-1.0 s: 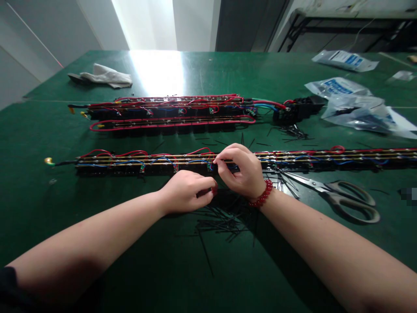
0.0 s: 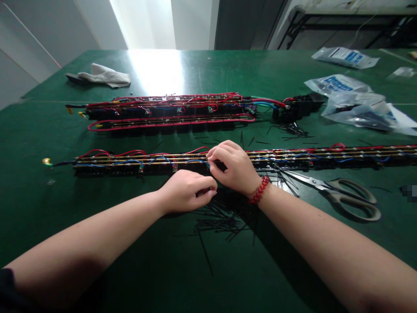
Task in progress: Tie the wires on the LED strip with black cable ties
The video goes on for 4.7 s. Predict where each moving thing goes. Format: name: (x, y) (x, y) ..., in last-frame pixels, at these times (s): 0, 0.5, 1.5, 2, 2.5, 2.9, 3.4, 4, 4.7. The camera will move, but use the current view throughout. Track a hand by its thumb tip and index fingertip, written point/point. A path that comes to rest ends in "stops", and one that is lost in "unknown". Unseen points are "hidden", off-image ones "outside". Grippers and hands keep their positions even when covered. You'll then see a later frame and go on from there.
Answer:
left hand: (214, 190)/(212, 192) (198, 148)/(195, 152) (199, 152)/(194, 155) (198, 151)/(199, 149) (198, 150)/(198, 148) (197, 151)/(197, 143) (198, 151)/(200, 145) (198, 151)/(199, 144) (201, 153)/(206, 146)
right hand: (213, 161)/(212, 164) (209, 158)/(209, 165) (208, 160)/(204, 162) (206, 161)/(202, 160) (206, 160)/(202, 159) (207, 159)/(203, 158) (207, 159)/(203, 159) (207, 160)/(202, 159) (212, 156)/(214, 155)

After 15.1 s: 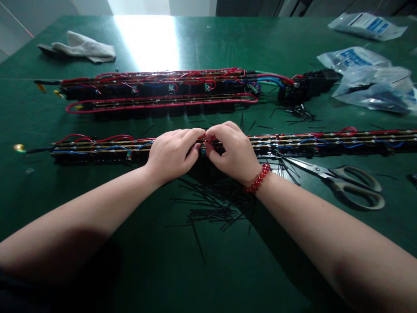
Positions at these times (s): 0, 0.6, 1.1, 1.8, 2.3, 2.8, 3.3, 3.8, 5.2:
right hand: (210, 142)/(206, 142) (209, 143)/(205, 139) (210, 142)/(205, 132) (210, 141)/(206, 136) (211, 141)/(209, 130) (211, 140)/(208, 132) (213, 140)/(210, 131) (213, 141)/(209, 133) (211, 138)/(209, 138)

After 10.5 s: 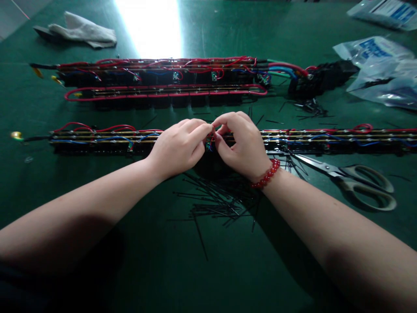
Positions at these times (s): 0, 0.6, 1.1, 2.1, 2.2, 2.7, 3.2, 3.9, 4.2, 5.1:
left hand: (200, 139)/(211, 133) (200, 139)/(210, 134) (201, 139)/(209, 134) (203, 138)/(211, 132) (202, 138)/(213, 130) (201, 138)/(212, 128) (203, 131)/(207, 130) (203, 129)/(208, 131) (203, 130)/(209, 132) (202, 134)/(207, 133)
right hand: (218, 135)/(211, 131) (217, 136)/(210, 130) (217, 134)/(210, 128) (223, 130)/(219, 126) (225, 129)/(220, 126) (220, 133)/(215, 121) (215, 138)/(210, 133) (219, 133)/(210, 140) (221, 130)/(214, 134) (213, 132)/(206, 131)

